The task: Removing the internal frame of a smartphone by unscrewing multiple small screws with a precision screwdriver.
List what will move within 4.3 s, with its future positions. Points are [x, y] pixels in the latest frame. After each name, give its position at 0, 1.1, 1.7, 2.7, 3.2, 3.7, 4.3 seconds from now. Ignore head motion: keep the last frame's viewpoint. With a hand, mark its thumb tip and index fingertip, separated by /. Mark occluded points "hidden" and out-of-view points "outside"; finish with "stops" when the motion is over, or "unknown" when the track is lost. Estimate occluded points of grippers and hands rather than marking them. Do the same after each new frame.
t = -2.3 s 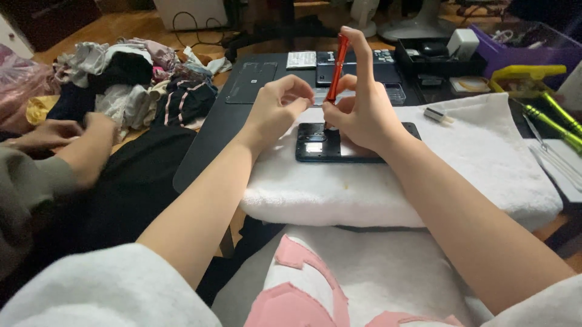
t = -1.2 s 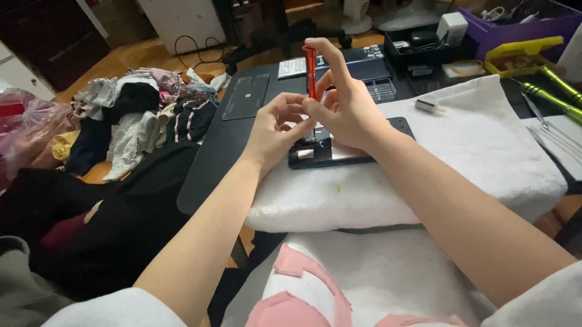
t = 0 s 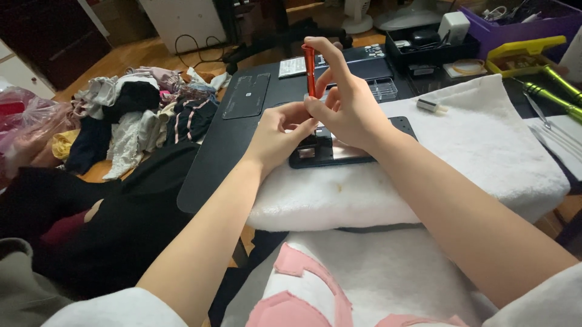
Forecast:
red precision screwdriver: [312, 88] [314, 91] [326, 93] [324, 93] [319, 86] [325, 88] [316, 86]
left hand: [318, 119]/[323, 114] [317, 126]/[325, 117] [324, 129]/[323, 118] [319, 123]/[326, 114] [322, 125]/[320, 113] stops
right hand: [309, 105]/[311, 38] [314, 79]/[312, 42] [329, 64]/[334, 43] [327, 68]/[333, 48] [307, 94]/[327, 61] [312, 109]/[312, 96] [308, 114]/[312, 101]

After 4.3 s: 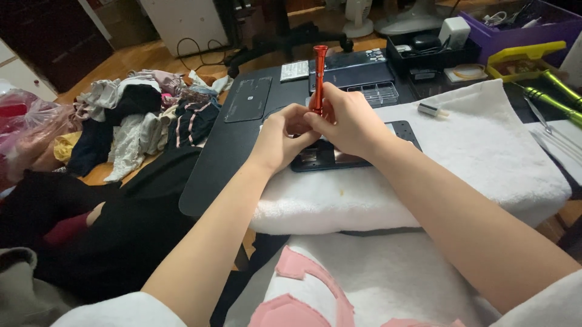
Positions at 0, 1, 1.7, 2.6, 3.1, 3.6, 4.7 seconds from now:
right hand: [310, 118]/[314, 105] [310, 120]/[308, 85] [311, 115]/[311, 108] [307, 118]/[306, 100] stops

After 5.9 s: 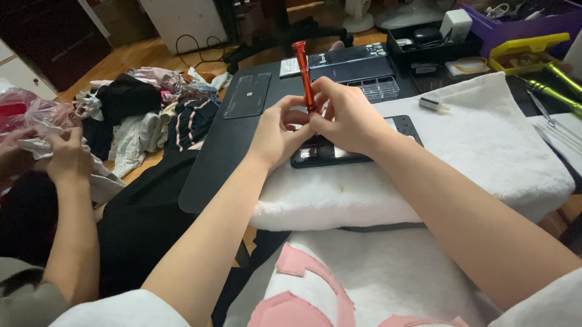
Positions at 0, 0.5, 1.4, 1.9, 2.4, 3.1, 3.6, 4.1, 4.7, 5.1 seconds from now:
red precision screwdriver: [307, 87] [305, 87] [297, 101] [325, 92] [324, 88] [315, 92] [327, 90] [321, 89] [316, 91] [316, 136]
left hand: [323, 117]/[314, 102] [318, 124]/[313, 108] [319, 128]/[314, 121] [280, 121]/[297, 113] [281, 127]/[304, 132] [290, 129]/[305, 132] [291, 127]/[305, 135] [294, 128]/[305, 134] [290, 130]/[305, 132] [314, 134]/[311, 138]
right hand: [311, 118]/[308, 97] [306, 115]/[307, 93] [309, 127]/[307, 105] [317, 114]/[320, 101] [315, 113]/[320, 102] [305, 120]/[314, 112] [312, 114]/[319, 109] [309, 117]/[320, 111] [317, 113]/[305, 81] [316, 120]/[307, 107]

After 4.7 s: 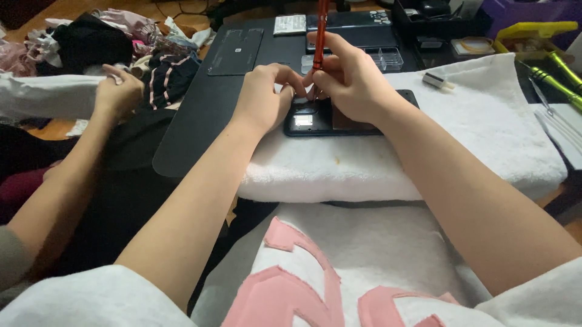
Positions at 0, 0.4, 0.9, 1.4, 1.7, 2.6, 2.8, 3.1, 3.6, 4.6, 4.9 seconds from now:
red precision screwdriver: [319, 49] [313, 103] [337, 38] [307, 42] [346, 37] [335, 47] [334, 47] [334, 48] [338, 41] [393, 65] [345, 74]
small gray magnet block: [436, 81] [436, 81] [436, 81] [436, 81] [436, 81] [436, 81] [436, 81] [436, 81] [436, 81] [355, 78] [314, 91]
left hand: [284, 94]/[302, 97] [310, 101]/[305, 106] [327, 27]/[326, 42] [311, 11]/[306, 26] [295, 55]/[304, 63] [304, 94]/[300, 91] [303, 95]/[301, 92] [305, 95]/[301, 93] [303, 94]/[301, 92] [299, 94]/[301, 91] [297, 95]/[301, 90]
right hand: [318, 76]/[308, 36] [314, 85]/[306, 69] [343, 48]/[337, 29] [307, 76]/[306, 63] [318, 61]/[324, 56] [312, 71]/[321, 68] [312, 74]/[319, 67] [317, 74]/[322, 55] [323, 66]/[326, 49] [371, 86]/[378, 73] [333, 96]/[335, 85]

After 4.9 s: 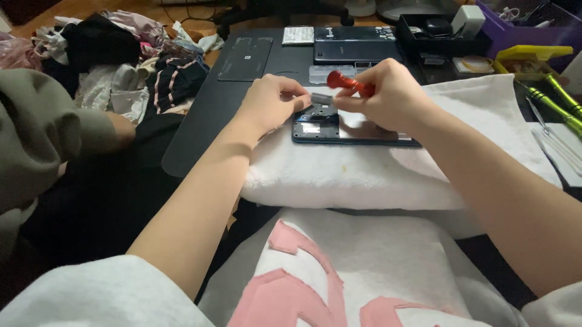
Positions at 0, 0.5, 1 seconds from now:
red precision screwdriver: [353, 84] [385, 60] [457, 59]
small gray magnet block: [324, 99] [341, 73] [430, 61]
left hand: [306, 103]/[309, 98] [336, 88]/[339, 84] [348, 70]/[350, 70]
right hand: [341, 105]/[343, 94] [354, 84]/[359, 88] [446, 70]/[452, 65]

